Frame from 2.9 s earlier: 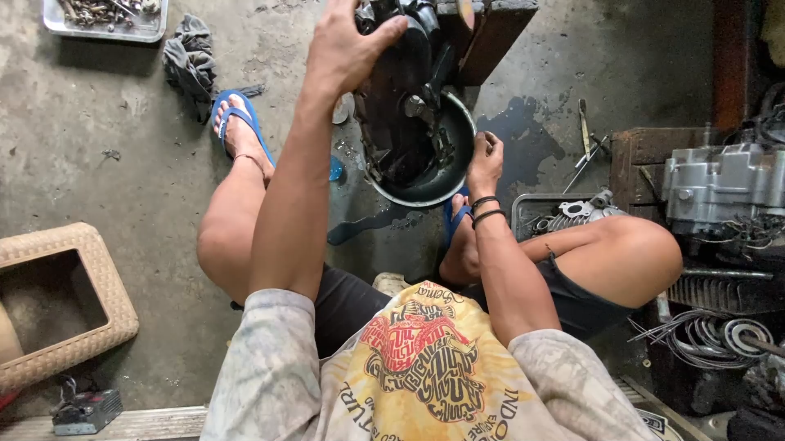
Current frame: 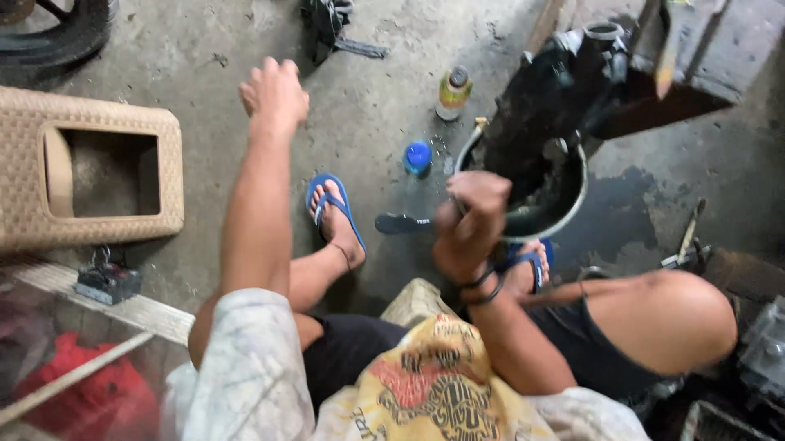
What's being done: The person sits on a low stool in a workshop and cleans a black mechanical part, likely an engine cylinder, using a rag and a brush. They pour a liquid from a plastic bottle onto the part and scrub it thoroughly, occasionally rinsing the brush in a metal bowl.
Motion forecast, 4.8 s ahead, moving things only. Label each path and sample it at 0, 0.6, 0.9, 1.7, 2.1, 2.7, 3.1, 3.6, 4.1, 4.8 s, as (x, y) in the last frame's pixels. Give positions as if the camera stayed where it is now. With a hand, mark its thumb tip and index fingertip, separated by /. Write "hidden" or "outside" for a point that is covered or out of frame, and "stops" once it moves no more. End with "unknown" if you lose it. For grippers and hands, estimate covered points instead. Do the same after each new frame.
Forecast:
grey rag: (326, 27) (326, 27) (326, 51) (405, 234) (392, 252) (403, 255) (401, 260) (408, 246) (422, 244) (462, 241)
left hand: (298, 96)/(292, 80) (340, 52)/(341, 9) (335, 78)/(333, 69) (416, 242)/(407, 236) (378, 230)/(383, 223) (386, 261)/(371, 240) (399, 248)/(413, 242) (395, 231)/(394, 222) (415, 238)/(432, 223) (463, 247)/(480, 202)
right hand: (462, 200)/(457, 195) (367, 209)/(368, 197) (366, 214)/(368, 204) (434, 246)/(437, 242) (420, 262)/(423, 255) (417, 300)/(423, 302) (396, 281)/(401, 271) (414, 266)/(427, 253) (420, 259)/(437, 237) (452, 247)/(466, 223)

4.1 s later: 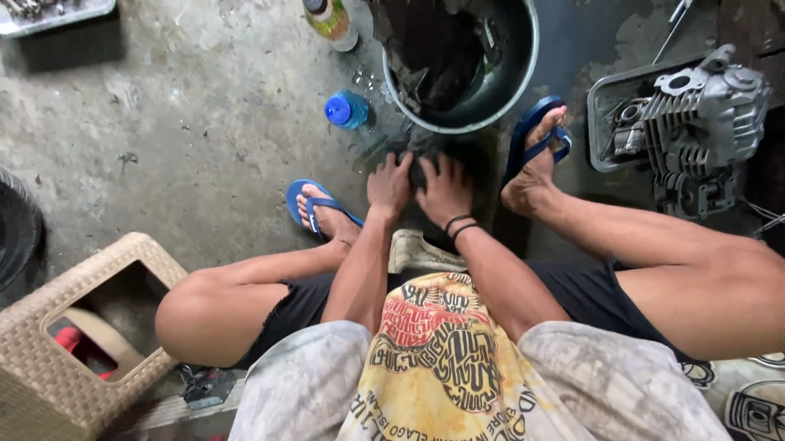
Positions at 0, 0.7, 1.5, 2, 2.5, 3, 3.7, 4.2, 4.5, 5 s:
grey rag: (417, 172) (448, 141) (554, 85) (556, 91) (558, 30) outside outside outside (568, 2) (579, 7)
left hand: (404, 173)/(408, 147) (418, 169)/(399, 110) (419, 158)/(414, 126) (428, 166)/(421, 124) (421, 163)/(411, 124) (421, 163)/(409, 122) (425, 165)/(416, 127) (423, 163)/(416, 124) (433, 166)/(427, 124) (436, 172)/(426, 134)
right hand: (422, 188)/(422, 157) (443, 154)/(441, 122) (527, 114)/(519, 88) (486, 126)/(501, 104) (519, 66)/(516, 55) (523, 36)/(513, 15) outside outside (564, 17)/outside (549, 29)/outside

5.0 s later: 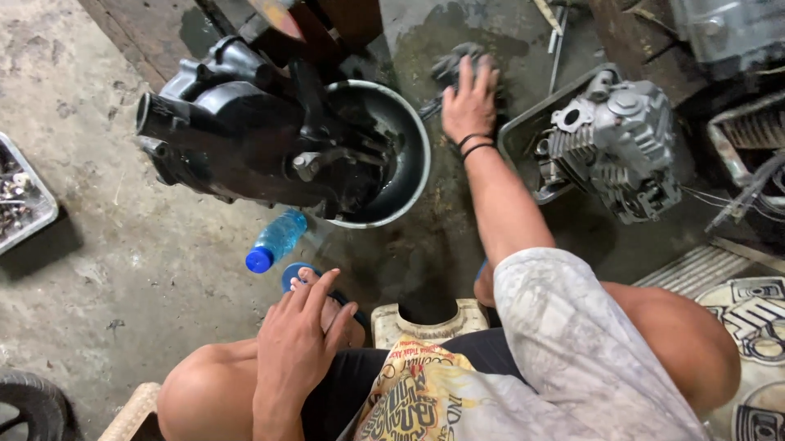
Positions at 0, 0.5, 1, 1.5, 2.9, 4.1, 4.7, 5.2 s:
grey rag: (460, 76) (453, 158) (451, 164) (451, 50) (449, 124) stops
plastic bottle with green-yellow label and dark cap: (225, 184) (225, 184) (225, 184) (225, 184) (225, 184) (225, 184) (152, 197) (116, 234)
left hand: (353, 310)/(336, 273) (342, 335)/(323, 296) (322, 347)/(301, 305) (344, 320)/(324, 280) (325, 364)/(303, 323) (219, 195)/(185, 175) (130, 188)/(105, 199) unknown
right hand: (448, 91)/(466, 59) (439, 180)/(454, 144) (433, 168)/(431, 139) (454, 27)/outside outside (464, 91)/(463, 26) (587, 3)/outside (564, 40)/(564, 45)

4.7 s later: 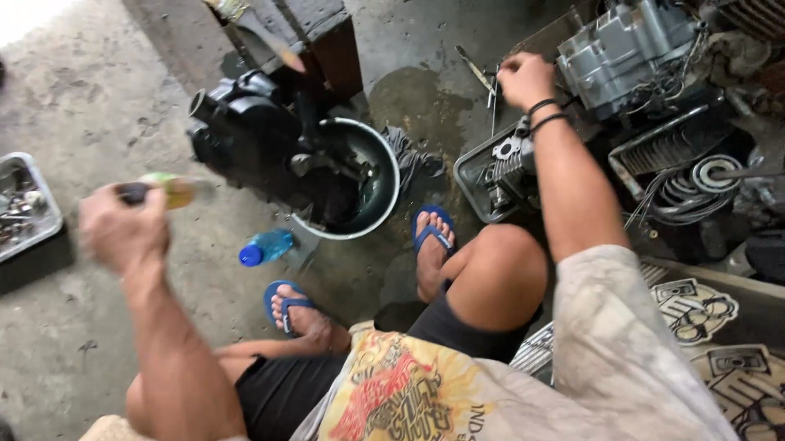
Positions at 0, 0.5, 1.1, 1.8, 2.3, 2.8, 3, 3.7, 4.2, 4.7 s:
plastic bottle with green-yellow label and dark cap: (166, 192) (138, 211) (89, 243) (305, 225) (311, 223) (309, 226) (316, 229) (327, 240) (290, 237) (294, 235)
long T-handle metal tool: (494, 104) (489, 104) (455, 113) (324, 147) (342, 124) (337, 125) (352, 119) (375, 120) (376, 124) (382, 114)
right hand: (504, 72)/(500, 69) (498, 102)/(499, 106) (517, 57)/(528, 58) (330, 103)/(330, 101) (330, 144)/(333, 135) (318, 155)/(320, 155) (335, 155)/(329, 162) (350, 170)/(334, 169) (325, 152)/(393, 65) (377, 94)/(444, 26)

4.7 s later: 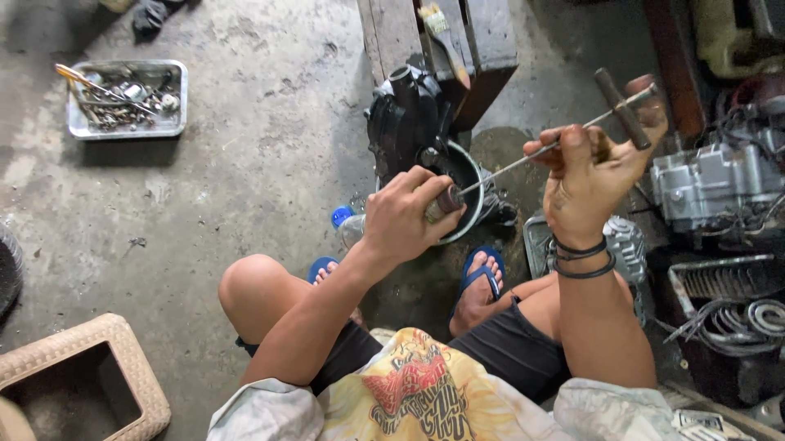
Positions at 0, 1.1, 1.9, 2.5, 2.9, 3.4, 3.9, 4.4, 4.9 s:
plastic bottle with green-yellow label and dark cap: (423, 211) (334, 203) (313, 199) (309, 187) (319, 182) (342, 172) (307, 198) (302, 205) (302, 205)
blue plastic bottle with blue cap: (345, 218) (345, 218) (345, 218) (345, 218) (345, 218) (345, 218) (345, 218) (349, 220) (349, 189)
long T-handle metal tool: (564, 140) (477, 187) (455, 197) (451, 190) (509, 172) (582, 168) (545, 193) (539, 185) (546, 132)
left hand: (462, 207)/(449, 186) (401, 212)/(396, 188) (386, 205)/(378, 187) (381, 197)/(373, 175) (375, 180)/(366, 160) (362, 182)/(350, 150) (317, 197)/(303, 184) (352, 224)/(341, 212) (356, 189)/(344, 172)
right hand: (573, 122)/(644, 96) (515, 143)/(530, 163) (491, 190)/(503, 189) (494, 179)/(502, 182) (549, 167)/(558, 164) (582, 179)/(579, 177) (538, 206)/(544, 205) (524, 187)/(530, 180) (518, 83)/(517, 63)

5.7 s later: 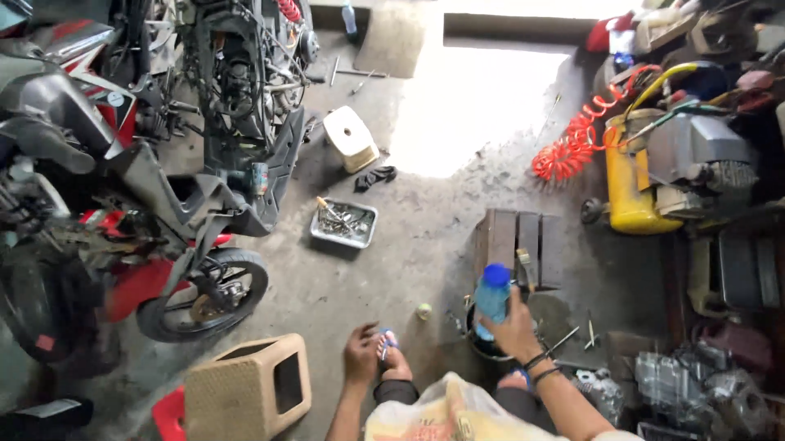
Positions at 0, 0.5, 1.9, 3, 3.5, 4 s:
blue plastic bottle with blue cap: (493, 300) (538, 257) outside outside outside outside
left hand: (376, 343)/(374, 328) (301, 299)/(296, 292) outside outside (502, 3)/(502, 13) outside/(497, 2)
right hand: (477, 315)/(506, 288) (517, 271)/(553, 264) outside outside outside outside

